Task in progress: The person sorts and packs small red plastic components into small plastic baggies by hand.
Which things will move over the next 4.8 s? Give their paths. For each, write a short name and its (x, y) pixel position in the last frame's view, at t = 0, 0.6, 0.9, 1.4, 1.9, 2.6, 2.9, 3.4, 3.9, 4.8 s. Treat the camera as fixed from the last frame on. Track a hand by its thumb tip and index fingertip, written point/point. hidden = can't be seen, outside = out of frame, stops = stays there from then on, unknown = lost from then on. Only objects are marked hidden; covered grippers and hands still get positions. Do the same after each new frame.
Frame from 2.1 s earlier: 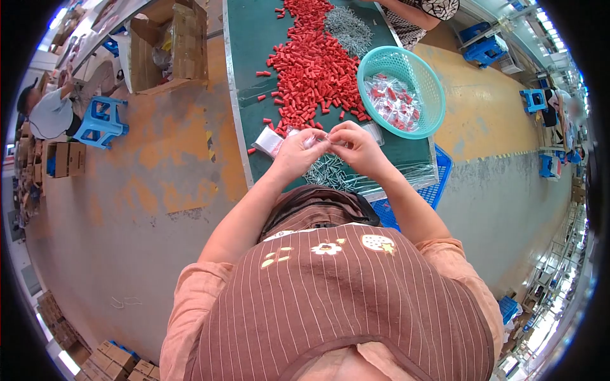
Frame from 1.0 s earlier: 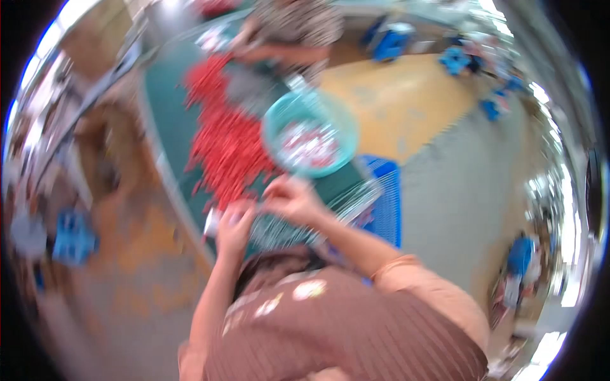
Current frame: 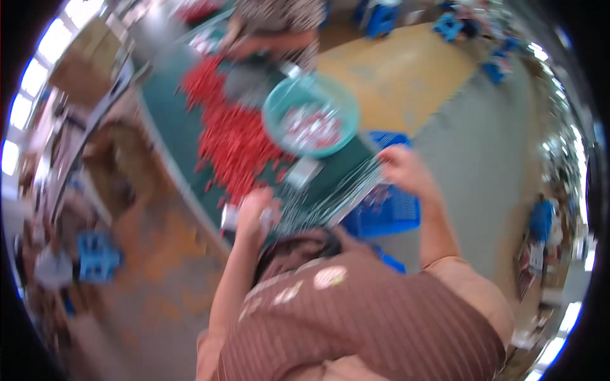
small clear zip baggie: hidden (267, 218) (272, 202) (272, 198) (272, 199) (267, 197) (273, 194) (262, 202) (253, 204) (260, 206)
left hand: (264, 197)/(269, 195) (262, 199)/(269, 188) (266, 198)/(269, 196) (265, 198)/(266, 196) (266, 199)/(265, 197) (265, 201)/(260, 204) (271, 200)/(268, 204) (258, 202)/(261, 204) (242, 203)/(244, 204) (250, 209)/(249, 211)
right hand: (386, 166)/(380, 158) (273, 204)/(273, 200) (277, 197)/(279, 196) (273, 190)/(272, 191) (276, 195)/(276, 194) (264, 193)/(269, 194) (273, 191)/(277, 191) (270, 204)/(269, 201) (277, 217)/(277, 211) (284, 206)/(282, 205)

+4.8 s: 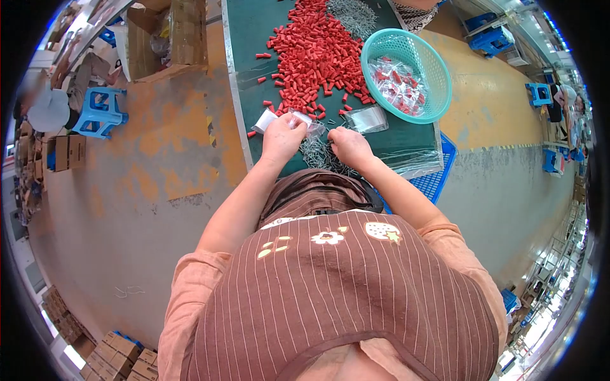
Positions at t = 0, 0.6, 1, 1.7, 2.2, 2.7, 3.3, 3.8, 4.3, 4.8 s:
small clear zip baggie: (314, 130) (315, 131) (326, 135) (330, 138) (325, 129) (325, 130) (333, 132) (328, 139) (318, 132) (302, 127)
left hand: (301, 126)/(299, 127) (305, 127)/(301, 129) (324, 132)/(317, 129) (323, 135)/(318, 135) (313, 125)/(313, 129) (312, 127)/(312, 131) (324, 130)/(321, 134) (332, 132)/(330, 137) (308, 139)/(305, 143) (298, 130)/(294, 130)
right hand: (335, 143)/(332, 140) (338, 140)/(338, 136) (337, 134)/(336, 129) (345, 136)/(341, 129) (354, 184)/(348, 181) (334, 184)/(326, 182) (342, 135)/(344, 116) (335, 133)/(336, 128) (337, 126)/(336, 121) (324, 111)/(324, 106)

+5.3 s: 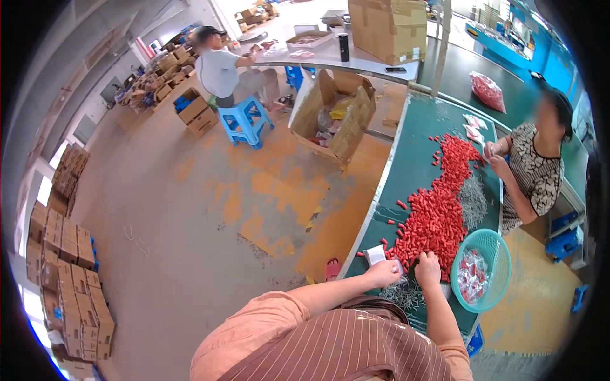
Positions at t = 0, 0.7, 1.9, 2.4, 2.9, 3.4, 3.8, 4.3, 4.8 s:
small clear zip baggie: (400, 273) (409, 272) (412, 283) (404, 282) (400, 276) (410, 281) (415, 283) (420, 290) (422, 290)
small red plastic plug: hidden (413, 268) hidden (401, 287) (398, 281) (411, 284) (413, 286) (416, 288) (420, 291)
left hand: (399, 276)/(396, 273) (409, 272)/(406, 272) (416, 282)/(413, 284) (403, 276)/(400, 275) (399, 269)/(396, 269) (407, 275)/(405, 274) (416, 284)/(414, 284) (421, 290)/(419, 289) (420, 284)/(420, 283)
right hand: (423, 262)/(423, 259) (418, 275)/(421, 270) (422, 291)/(423, 286) (421, 277)/(421, 274) (416, 258)/(419, 258) (416, 283)/(419, 277) (416, 288)/(417, 284) (422, 292)/(424, 288) (430, 291)/(433, 284)

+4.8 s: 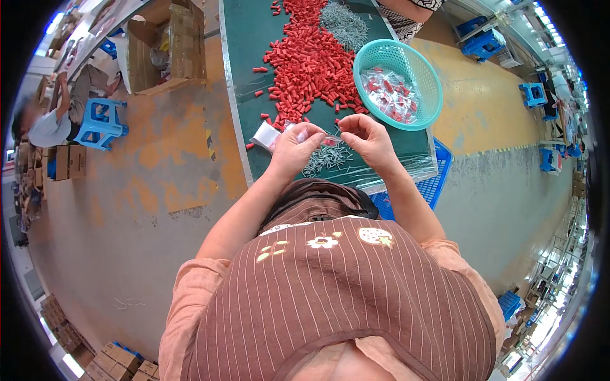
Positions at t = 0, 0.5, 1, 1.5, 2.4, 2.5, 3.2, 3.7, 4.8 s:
small clear zip baggie: (332, 139) (332, 137) (338, 142) (424, 174) hidden hidden hidden hidden hidden
small clear zip baggie: hidden hidden hidden hidden (326, 144) (328, 143) (331, 135) (339, 134) (336, 146)
left hand: (323, 135)/(323, 134) (323, 134)/(321, 132) (333, 137)/(332, 139) (345, 144)/(343, 136) (328, 136)/(333, 131) (329, 135)/(331, 133) (328, 133)/(328, 133) (328, 128)/(331, 127) (332, 138)/(332, 139)
right hand: (343, 136)/(341, 126) (341, 137)/(342, 137) (347, 144)/(350, 142) (429, 177)/(427, 175) (333, 141)/(332, 143) (335, 141)/(335, 143) (341, 134)/(339, 138) (353, 127)/(351, 133) (343, 143)/(342, 140)

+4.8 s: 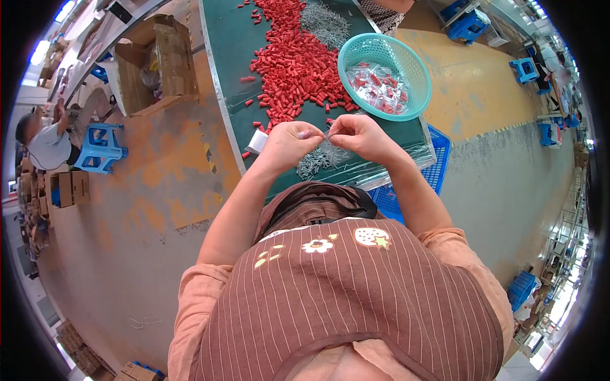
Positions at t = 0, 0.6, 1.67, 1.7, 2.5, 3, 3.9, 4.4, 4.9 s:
small clear zip baggie: (327, 145) (321, 137) (320, 137) (319, 137) (320, 134) (316, 135) (297, 139) stops
left hand: (321, 137)/(322, 139) (324, 139)/(319, 140) (322, 137)/(319, 138) (322, 138)/(320, 137) (318, 137)/(313, 141) (308, 136)/(307, 139) (295, 139)/(293, 143) (297, 143)/(294, 146) (300, 143)/(295, 144)

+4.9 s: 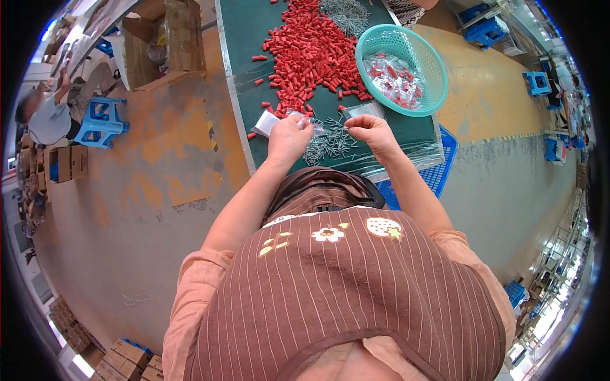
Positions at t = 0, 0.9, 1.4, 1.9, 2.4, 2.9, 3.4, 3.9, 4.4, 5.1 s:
small clear zip baggie: (310, 126) (320, 126) (296, 126) (301, 122) (305, 120) (312, 121) (319, 125) (334, 126) (338, 122) (345, 123)
small red plastic plug: hidden hidden hidden hidden (323, 99) (316, 118) (326, 125) (336, 133) (338, 126) hidden
left hand: (310, 128)/(305, 129) (320, 127)/(314, 127) (289, 129)/(288, 132) (292, 126)/(292, 128) (296, 123)/(296, 128) (306, 121)/(303, 123) (315, 120)/(311, 123) (327, 123)/(325, 125) (330, 121)/(327, 121) (337, 122)/(337, 120)
right hand: (350, 131)/(346, 124) (345, 120)/(339, 115) (309, 108)/(310, 104) (325, 109)/(324, 106) (321, 105)/(321, 99) (322, 121)/(320, 117) (325, 131)/(324, 125) (346, 124)/(345, 120) (350, 120)/(349, 108) (351, 121)/(352, 119)

